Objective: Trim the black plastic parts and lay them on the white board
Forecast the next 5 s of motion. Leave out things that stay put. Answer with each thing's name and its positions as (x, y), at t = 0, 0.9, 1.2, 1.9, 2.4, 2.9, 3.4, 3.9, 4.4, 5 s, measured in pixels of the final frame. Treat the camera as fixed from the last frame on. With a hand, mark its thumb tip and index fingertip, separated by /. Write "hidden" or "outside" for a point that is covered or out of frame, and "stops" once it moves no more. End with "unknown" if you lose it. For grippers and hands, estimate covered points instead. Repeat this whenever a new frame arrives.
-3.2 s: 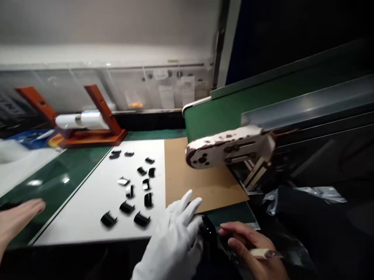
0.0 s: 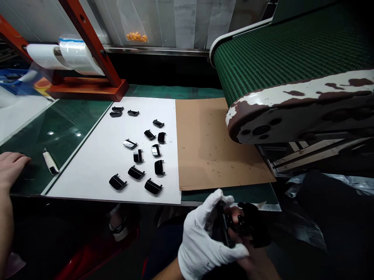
cream-handled trimming knife: hidden (290, 236) (287, 228) (269, 225) (263, 222) (248, 228) (247, 227) (248, 230) (256, 233) (269, 238)
glossy black plastic part: (221, 224) (198, 182) (196, 170) stops
glossy black plastic part: (255, 224) (254, 209) (245, 213) (232, 221) (223, 216) (218, 227) (220, 226) (222, 224) (231, 229) (237, 239)
black plastic sprue: (237, 221) (263, 227) (265, 215) (250, 219) (235, 210) (231, 221) (230, 219) (240, 220) hidden hidden
left hand: (251, 252)/(221, 191) (202, 188)/(202, 169) (203, 182)/(199, 166) (255, 254)/(242, 193) (229, 220)/(229, 193) (228, 236)/(225, 206) (232, 234)/(231, 206) (218, 226)/(225, 207) (256, 253)/(241, 200) (272, 276)/(245, 202)
right hand: (240, 216)/(231, 227) (267, 221)/(263, 226) (263, 209)/(255, 218) (244, 215)/(241, 223) (237, 207)/(231, 203) (233, 218)/(227, 217) (230, 214)/(225, 219) (239, 223)/(237, 225) unknown

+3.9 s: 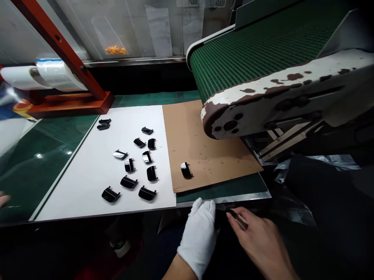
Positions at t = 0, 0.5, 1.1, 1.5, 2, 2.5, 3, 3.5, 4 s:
cream-handled trimming knife: (240, 221) (245, 222) (253, 224) (241, 221) (236, 220) (228, 217) (227, 219) (226, 219) (233, 215)
glossy black plastic part: (217, 220) (220, 222) (223, 232) (222, 237) (221, 237) (219, 235) (217, 232) (215, 226) (205, 226)
left hand: (214, 223)/(218, 203) (243, 240)/(226, 193) (254, 257)/(227, 194) (253, 267)/(225, 198) (248, 262)/(224, 198) (243, 254)/(221, 198) (240, 250)/(218, 197) (242, 246)/(218, 195) (239, 265)/(209, 187)

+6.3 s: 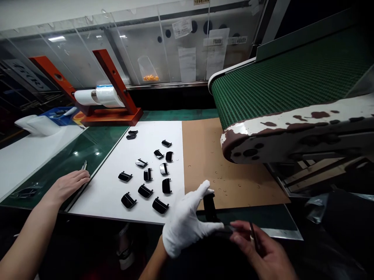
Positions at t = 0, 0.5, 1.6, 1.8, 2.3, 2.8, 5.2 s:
cream-handled trimming knife: (253, 236) (246, 239) (252, 238) (250, 242) (244, 244) (242, 248) (261, 264)
glossy black plastic part: (210, 207) (217, 225) (217, 250) (219, 252) (229, 271) (231, 271) (221, 234)
left hand: (220, 223)/(207, 180) (229, 235)/(218, 198) outside/(223, 205) outside/(227, 207) outside/(235, 213) outside/(237, 218) (238, 252)/(219, 202)
right hand: (234, 236)/(231, 225) (229, 234)/(226, 235) (258, 239)/(261, 263) (256, 264)/(249, 259) outside/(249, 264) outside/(247, 264) (232, 252)/(230, 246)

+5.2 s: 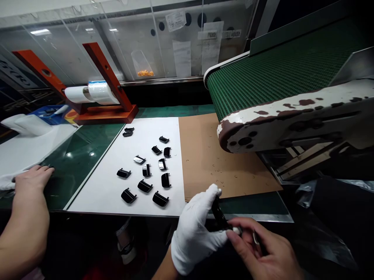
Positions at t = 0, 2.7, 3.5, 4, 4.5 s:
cream-handled trimming knife: (255, 240) hidden hidden hidden outside
glossy black plastic part: (219, 215) (145, 148) stops
left hand: (235, 232)/(216, 188) (160, 114)/(158, 106) unknown

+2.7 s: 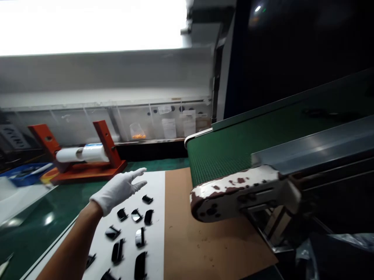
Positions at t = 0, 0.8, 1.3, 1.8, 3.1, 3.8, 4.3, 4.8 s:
glossy black plastic part: hidden (365, 96) (367, 73) outside outside outside outside outside
left hand: (146, 181)/(146, 172) outside outside outside outside/(218, 278) outside outside outside

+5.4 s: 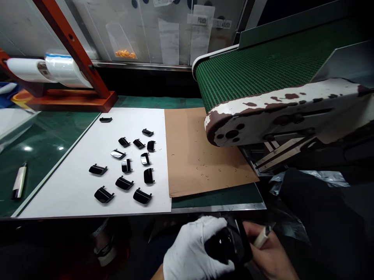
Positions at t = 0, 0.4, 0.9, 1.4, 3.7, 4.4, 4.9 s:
cream-handled trimming knife: (262, 237) (264, 230) (266, 221) (257, 218) (348, 213) (243, 227) (237, 226)
glossy black plastic part: (219, 245) (209, 235) (189, 182) (184, 179) stops
glossy black plastic part: (241, 240) (238, 227) (234, 213) (228, 225) (217, 225) (221, 237) (223, 244)
black plastic sprue: (230, 243) (241, 232) (253, 218) (244, 220) hidden hidden hidden
left hand: (234, 265)/(235, 234) (214, 248)/(217, 220) (201, 196)/(197, 172) (246, 246)/(241, 198) (224, 235)/(220, 202) (249, 266)/(229, 203) (252, 277)/(232, 206)

